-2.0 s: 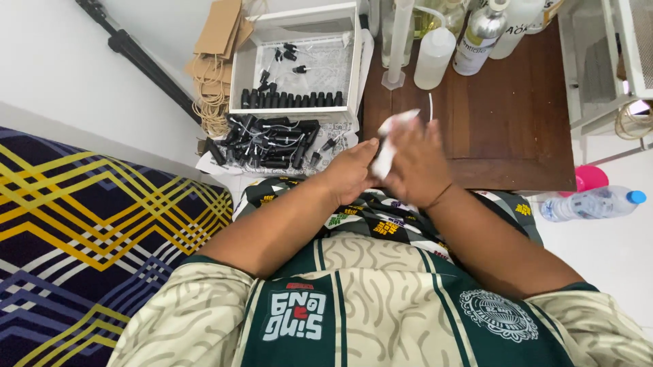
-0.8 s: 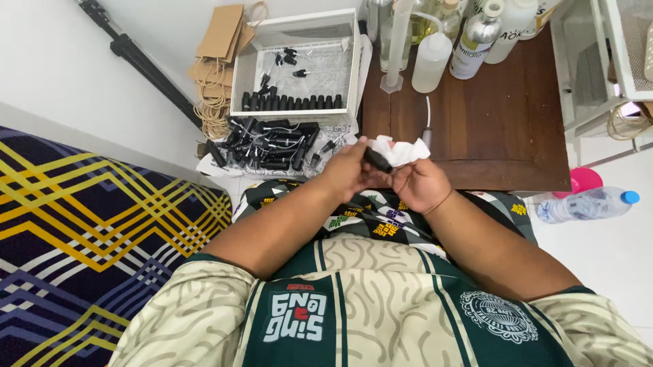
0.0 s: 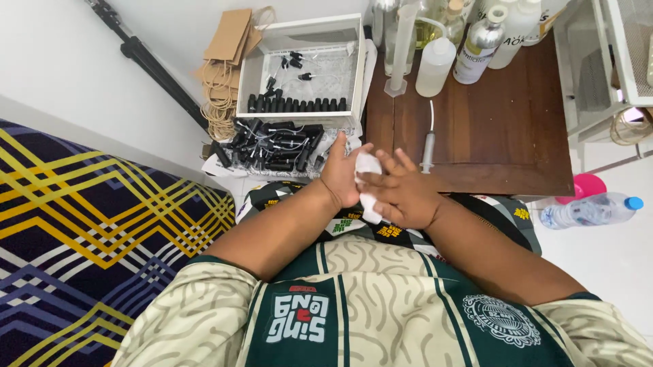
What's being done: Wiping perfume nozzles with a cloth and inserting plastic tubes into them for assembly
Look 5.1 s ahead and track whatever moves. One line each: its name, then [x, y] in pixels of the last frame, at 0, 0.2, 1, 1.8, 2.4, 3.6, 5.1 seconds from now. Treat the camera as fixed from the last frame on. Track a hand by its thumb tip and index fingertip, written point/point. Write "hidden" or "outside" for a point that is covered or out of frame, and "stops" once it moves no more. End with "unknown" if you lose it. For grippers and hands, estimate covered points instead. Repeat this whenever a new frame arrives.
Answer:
white wiping cloth: [368, 183] [381, 169] [370, 165] [358, 164] [386, 142] [372, 169] [447, 145]
small black perfume bottle: hidden hidden hidden hidden [378, 167] [385, 146] hidden
left hand: [341, 136]/[378, 148] [350, 134]/[386, 154] [335, 133]/[373, 145] [326, 124]/[372, 129] [365, 147]/[385, 138] [379, 142]/[376, 137] [348, 113]/[346, 113]
right hand: [375, 206]/[362, 188] [381, 190]/[371, 170] [371, 189]/[358, 168] [364, 190]/[352, 165] [387, 151]/[384, 144] [379, 163]/[375, 156] [455, 137]/[453, 135]

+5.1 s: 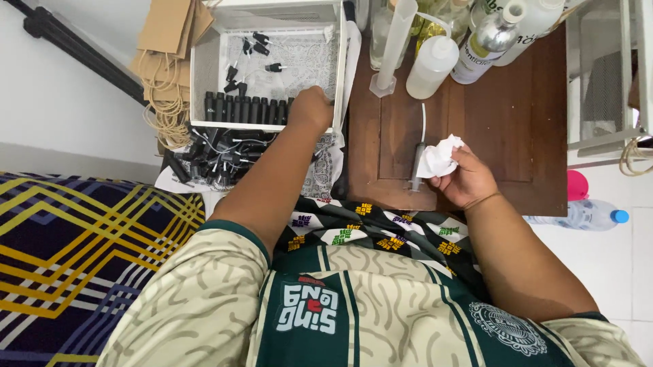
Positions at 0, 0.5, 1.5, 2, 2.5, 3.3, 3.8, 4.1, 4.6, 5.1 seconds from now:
white wiping cloth: [439, 158] [437, 156] [435, 157] [434, 154] [429, 158] [391, 184] [382, 210] [386, 213] [454, 187] [379, 246]
black spray nozzle with tube: hidden hidden hidden hidden hidden [342, 217] [376, 243] [365, 243] [347, 244] [369, 242]
left hand: [326, 109]/[324, 108] [321, 120]/[320, 120] [324, 118]/[324, 94] [317, 93]/[312, 77] [302, 174]/[293, 170] [344, 190]/[353, 185] [375, 213]/[380, 218] [375, 221]/[378, 229] [355, 205]/[362, 210] [363, 222]/[368, 211]
right hand: [448, 150]/[446, 146] [447, 146]/[447, 143] [445, 148]/[447, 144] [444, 145]/[445, 138] [437, 151]/[442, 148] [397, 194]/[412, 186] [379, 214]/[378, 209] [391, 210]/[390, 205] [458, 187]/[459, 179] [383, 218]/[365, 218]

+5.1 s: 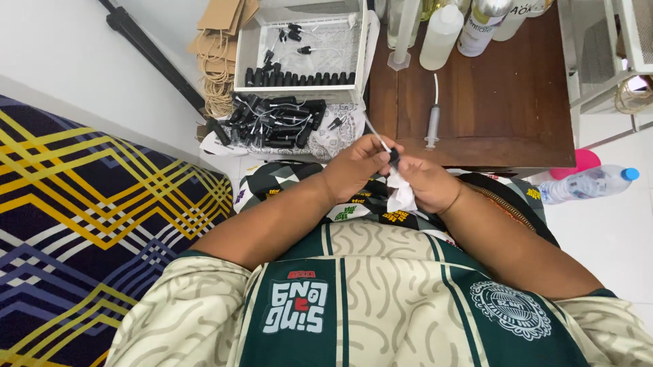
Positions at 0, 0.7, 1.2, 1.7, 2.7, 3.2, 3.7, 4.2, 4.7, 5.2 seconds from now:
white wiping cloth: [400, 192] [394, 193] [400, 161] [404, 170] [383, 172] [400, 171] [402, 173] [395, 183] [390, 178] [425, 152]
black spray nozzle with tube: [393, 157] [386, 154] [363, 144] [368, 149] [378, 155] [387, 167] [389, 169] [382, 178] [376, 181] [372, 156]
left hand: [386, 154]/[390, 145] [385, 146]/[390, 151] [352, 133]/[373, 141] [360, 141]/[375, 145] [375, 152]/[379, 149] [381, 172]/[389, 170] [387, 177]/[392, 176] [375, 168]/[379, 180] [386, 184]/[383, 185] [382, 156]/[387, 159]
right hand: [402, 163]/[386, 167] [387, 162]/[390, 178] [389, 163]/[391, 145] [399, 170]/[396, 148] [387, 171]/[384, 166] [402, 152]/[401, 144] [410, 153]/[405, 150] [399, 181]/[400, 178] [395, 182]/[396, 177] [433, 140]/[437, 119]

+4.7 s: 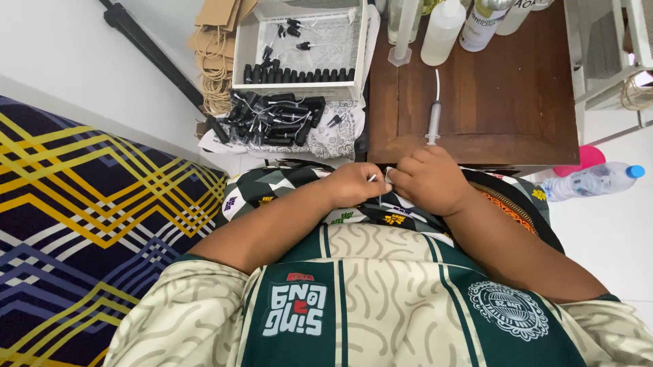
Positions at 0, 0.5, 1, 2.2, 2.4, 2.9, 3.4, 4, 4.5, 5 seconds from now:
white wiping cloth: [390, 176] [426, 150] [397, 181] [390, 181] [396, 179] [423, 143] [397, 187] [409, 170] [402, 182] [387, 188]
black spray nozzle with tube: [375, 179] [372, 154] [374, 165] [374, 167] [375, 167] [374, 167] [371, 172] [353, 164] [363, 184] [355, 190]
left hand: [386, 182]/[383, 184] [382, 155]/[387, 157] [386, 170]/[387, 174] [383, 167]/[380, 177] [386, 172]/[383, 178] [383, 172]/[383, 177] [380, 174]/[378, 182] [363, 179]/[360, 151] [363, 183]/[373, 185] [366, 191]/[364, 193]
right hand: [395, 180]/[396, 175] [434, 137]/[438, 116] [389, 163]/[387, 160] [384, 166]/[380, 168] [389, 159]/[388, 165] [428, 124]/[420, 122] [384, 157]/[382, 155] [388, 171]/[389, 166] [381, 179]/[382, 181] [373, 185]/[372, 186]

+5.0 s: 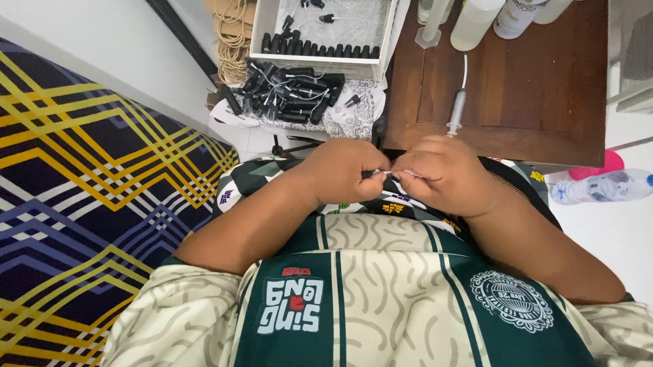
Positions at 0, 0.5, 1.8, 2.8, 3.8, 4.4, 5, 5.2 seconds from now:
white wiping cloth: [410, 174] [419, 154] [438, 169] [420, 145] [430, 160] [424, 151] [425, 152] [415, 162]
black spray nozzle with tube: [375, 174] [391, 154] [310, 87] [405, 131] [338, 90] hidden hidden hidden
small clear plastic cap: hidden hidden hidden hidden hidden [330, 42] [406, 125] [399, 140]
left hand: [387, 176]/[384, 178] [384, 157]/[390, 154] [298, 81]/[319, 79] [402, 136]/[395, 116] [344, 103]/[344, 94] [340, 45]/[329, 29] [408, 130]/[406, 110] [407, 138]/[409, 124]
right hand: [396, 170]/[395, 171] [399, 149]/[405, 142] [428, 137]/[433, 137] [426, 139]/[427, 132] [419, 142]/[416, 147] [420, 137]/[412, 136] [431, 135]/[437, 124] [415, 152]/[415, 142]

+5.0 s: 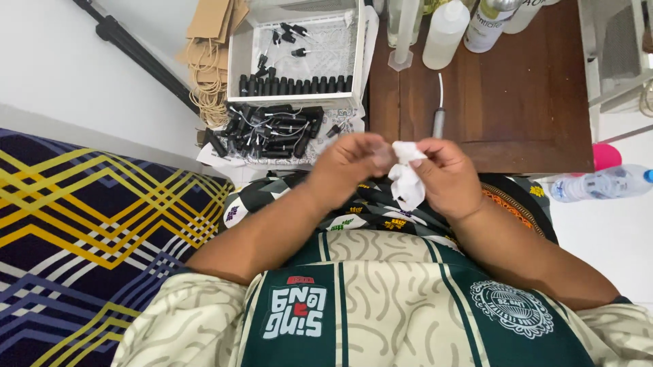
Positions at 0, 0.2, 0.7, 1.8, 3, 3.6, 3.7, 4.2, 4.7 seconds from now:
white wiping cloth: [406, 176] [395, 189] [396, 192] [391, 201] [382, 183] [383, 191] [383, 191] [388, 190] [387, 186]
small clear plastic cap: [381, 156] [378, 167] [378, 182] [373, 194] [365, 179] [366, 188] [368, 185] [370, 189] [373, 185]
left hand: [382, 161]/[380, 140] [385, 166]/[387, 150] [380, 189]/[380, 170] [371, 199]/[372, 185] [366, 182]/[366, 172] [371, 196]/[372, 174] [371, 191]/[370, 164] [372, 194]/[370, 185] [364, 179]/[367, 179]
right hand: [409, 159]/[414, 147] [394, 179]/[393, 170] [396, 184]/[389, 179] [384, 193]/[385, 185] [380, 185]/[375, 175] [381, 189]/[380, 187] [382, 189]/[382, 187] [386, 187]/[382, 188] [385, 183]/[382, 183]

